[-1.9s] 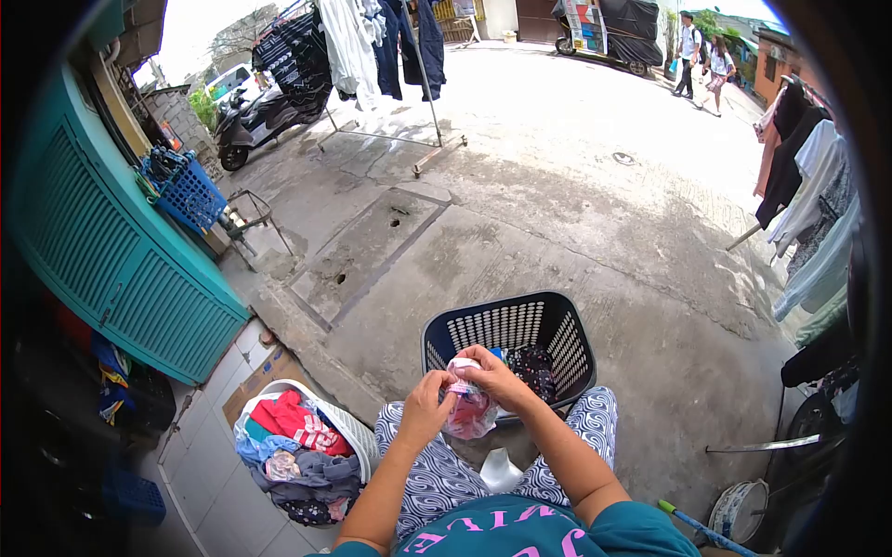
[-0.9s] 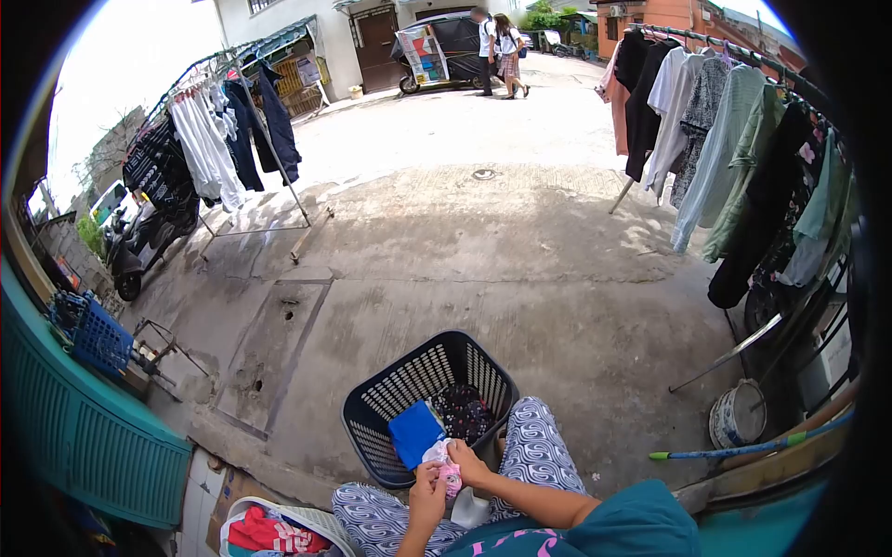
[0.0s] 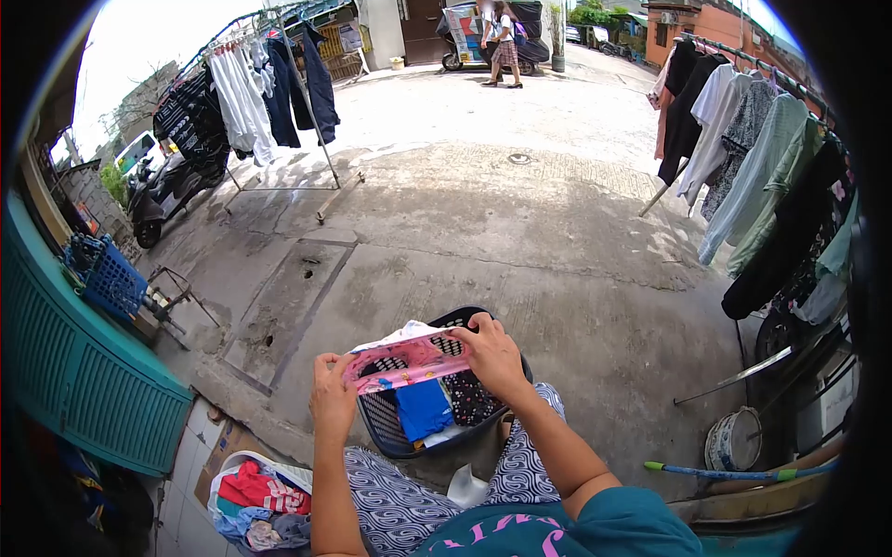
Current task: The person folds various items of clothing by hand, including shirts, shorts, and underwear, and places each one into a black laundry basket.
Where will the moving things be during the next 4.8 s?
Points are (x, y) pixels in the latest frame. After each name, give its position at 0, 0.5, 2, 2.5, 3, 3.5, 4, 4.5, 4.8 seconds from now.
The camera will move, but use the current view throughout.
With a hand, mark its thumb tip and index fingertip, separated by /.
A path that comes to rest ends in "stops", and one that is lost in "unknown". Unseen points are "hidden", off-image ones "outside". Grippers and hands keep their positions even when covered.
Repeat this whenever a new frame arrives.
pink printed underwear: (408, 359) (416, 369) (422, 405) (442, 389) stops
peach and white printed underwear: (263, 535) (263, 535) (263, 535) (263, 535) (263, 535) (260, 536) (247, 495) (405, 438) (432, 428)
left hand: (348, 384)/(353, 357) (356, 380)/(361, 358) (379, 402)/(375, 392) (408, 424)/(409, 415) (349, 482)/(338, 471) (277, 529)/(245, 522) (234, 499)/(226, 475) (388, 458)/(385, 431) (413, 451)/(391, 413)
right hand: (468, 346)/(455, 333) (455, 344)/(443, 336) (448, 379)/(438, 372) (476, 403)/(471, 400) (480, 417)/(481, 416) (485, 417)/(484, 415) (435, 405)/(429, 399) (405, 422)/(398, 413) (413, 450)/(402, 442)

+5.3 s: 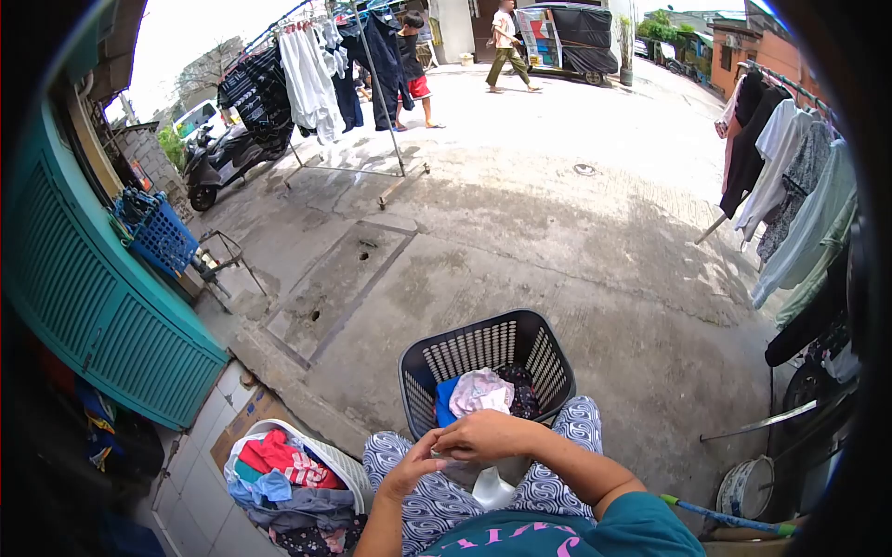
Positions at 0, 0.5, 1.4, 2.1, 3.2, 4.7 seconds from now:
peach and white printed underwear: (471, 448) (449, 468) (442, 354) (465, 403) (476, 407) (476, 407)
light blue garment: (262, 487) (262, 487) (262, 487) (262, 487) (262, 487) (197, 442)
left hand: (444, 461)/(455, 434) (428, 470)/(430, 462) (402, 370)/(402, 359) (430, 423)/(428, 419) (429, 434)/(427, 424) (171, 441)/(169, 433)
right hand: (451, 460)/(443, 451) (460, 449)/(463, 440) (483, 343)/(484, 333) (507, 415)/(508, 408) (513, 422)/(509, 415) (384, 411)/(375, 412)

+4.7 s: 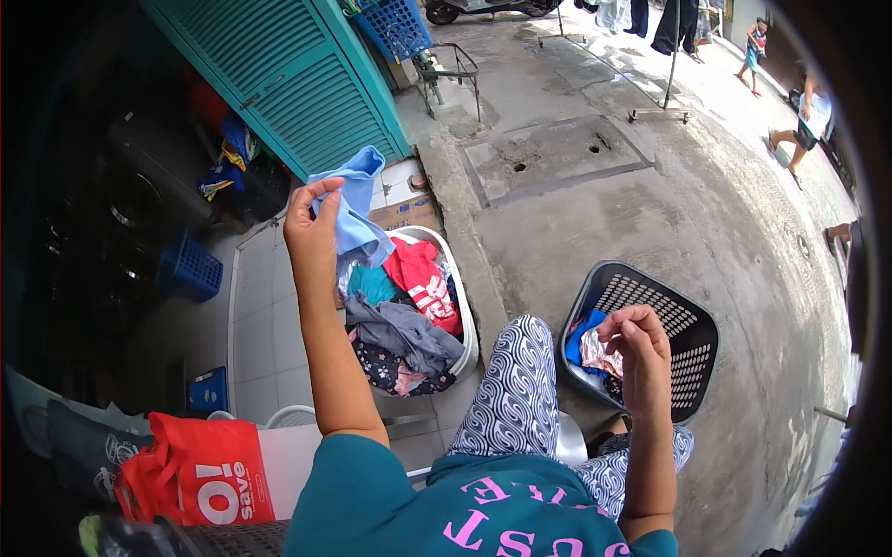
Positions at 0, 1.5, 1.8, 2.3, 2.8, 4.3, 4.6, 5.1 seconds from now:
light blue garment: (354, 212) (622, 326) (645, 325) (634, 327) (632, 326) (623, 347) stops
red California T-shirt: (422, 283) (422, 283) (422, 283) (422, 283) (422, 283) (422, 283) (410, 268) (428, 274)
left hand: (335, 195)/(339, 186) (581, 286)/(619, 291) (596, 281)/(607, 280) (604, 283)/(602, 288) (607, 282)/(614, 262) (546, 339)/(541, 316) (450, 284)/(430, 277) (419, 251)/(410, 250)
right hand: (627, 323)/(617, 317) (726, 351)/(729, 347) (718, 369)/(727, 326) (718, 367)/(719, 349) (705, 372)/(715, 348) (671, 422)/(675, 420) (671, 423)/(674, 422) (677, 402)/(677, 399)

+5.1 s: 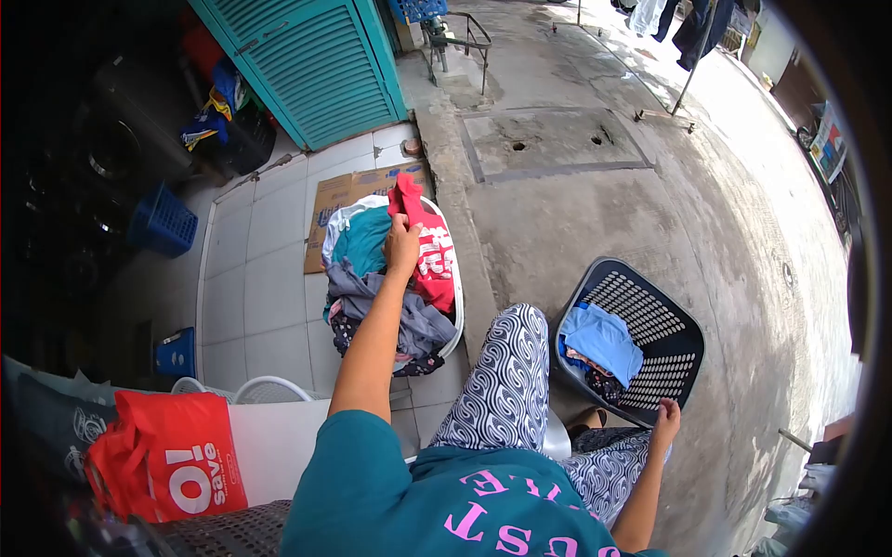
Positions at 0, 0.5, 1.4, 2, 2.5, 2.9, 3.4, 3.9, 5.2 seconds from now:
red California T-shirt: (425, 248) (537, 379) (541, 395) (553, 393) (595, 313) (513, 372) (514, 366) (571, 333) (618, 397)
left hand: (420, 223)/(408, 221) (518, 437)/(525, 433) (517, 389)/(525, 379) (563, 342)/(560, 335) (494, 305)/(499, 300) (461, 349)/(462, 353) (488, 291)/(498, 293) (506, 277)/(509, 273) (572, 333)/(576, 333)
right hand: (661, 407)/(661, 405) (614, 375)/(587, 368) (607, 381)/(587, 383) (637, 378)/(626, 371) (640, 412)/(651, 408) (573, 416)/(563, 421) (568, 377)/(552, 376) (640, 365)/(634, 362) (672, 436)/(665, 430)

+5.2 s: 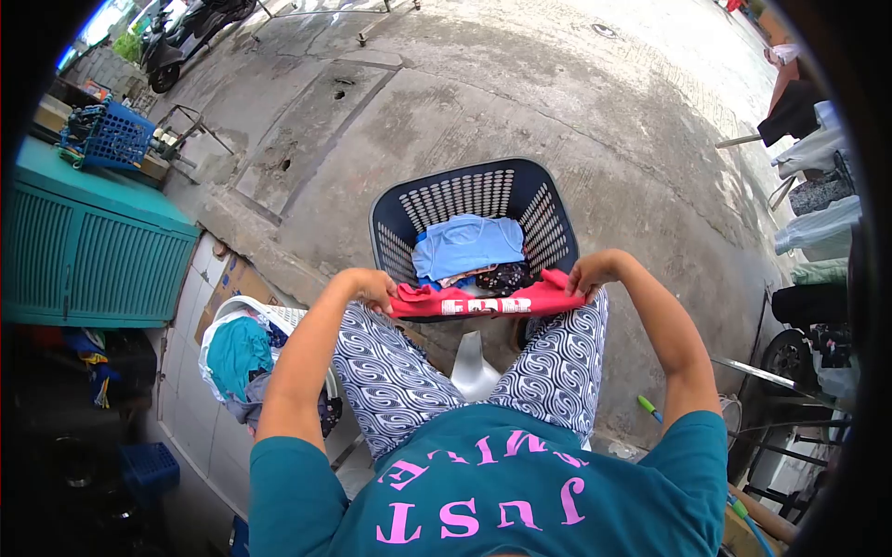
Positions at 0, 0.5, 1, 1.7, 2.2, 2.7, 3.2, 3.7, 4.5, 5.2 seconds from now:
red California T-shirt: (482, 299) (475, 228) (472, 234) (469, 250) (469, 247) (471, 253) (479, 239) (468, 253) stops
left hand: (381, 297)/(392, 290) (393, 232)/(387, 227) (387, 222)/(385, 224) (396, 275)/(400, 269) (400, 269)/(403, 264) (455, 266)/(457, 289) (443, 241)/(448, 242) (438, 287)/(441, 292) (306, 326)/(301, 316) (243, 354)/(244, 354)
right hand: (576, 279)/(565, 279) (562, 225)/(565, 216) (547, 219)/(554, 213) (523, 277)/(521, 267) (534, 253)/(529, 260) (524, 255)/(512, 273) (517, 240)/(521, 237) (529, 263)/(530, 266) (465, 285)/(460, 279) (478, 304)/(472, 300)

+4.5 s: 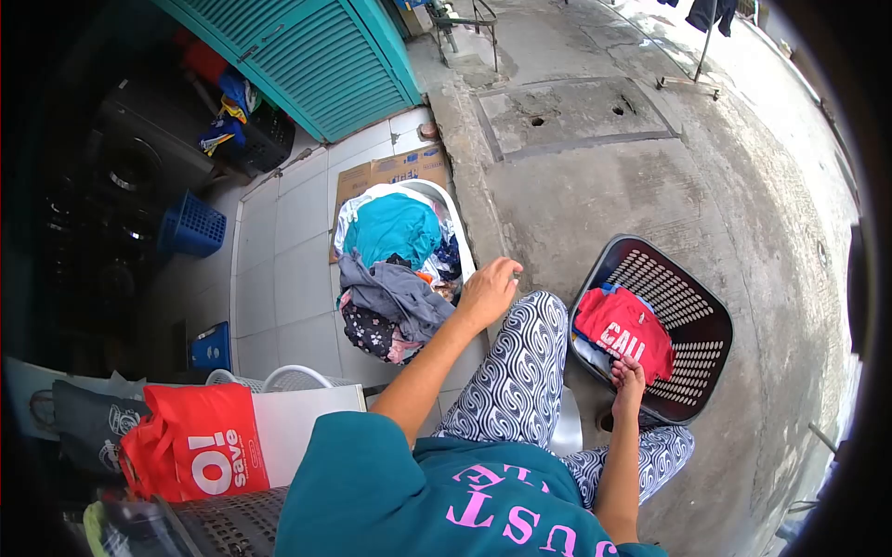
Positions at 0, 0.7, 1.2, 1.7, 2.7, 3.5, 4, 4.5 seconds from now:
teal T-shirt: (392, 230) (385, 227) (417, 190) (533, 363) (597, 333) (726, 273) hidden (716, 455)
left hand: (514, 284)/(516, 272) (407, 238)/(407, 239) (375, 166)/(372, 133) (470, 292)/(473, 283) (504, 171)/(508, 166) (667, 105)/(685, 117) unknown
right hand: (627, 365)/(626, 357) (621, 387)/(620, 379) (617, 335)/(617, 324) (633, 343)/(628, 327) (721, 336)/(726, 322) (817, 293)/(807, 279) unknown

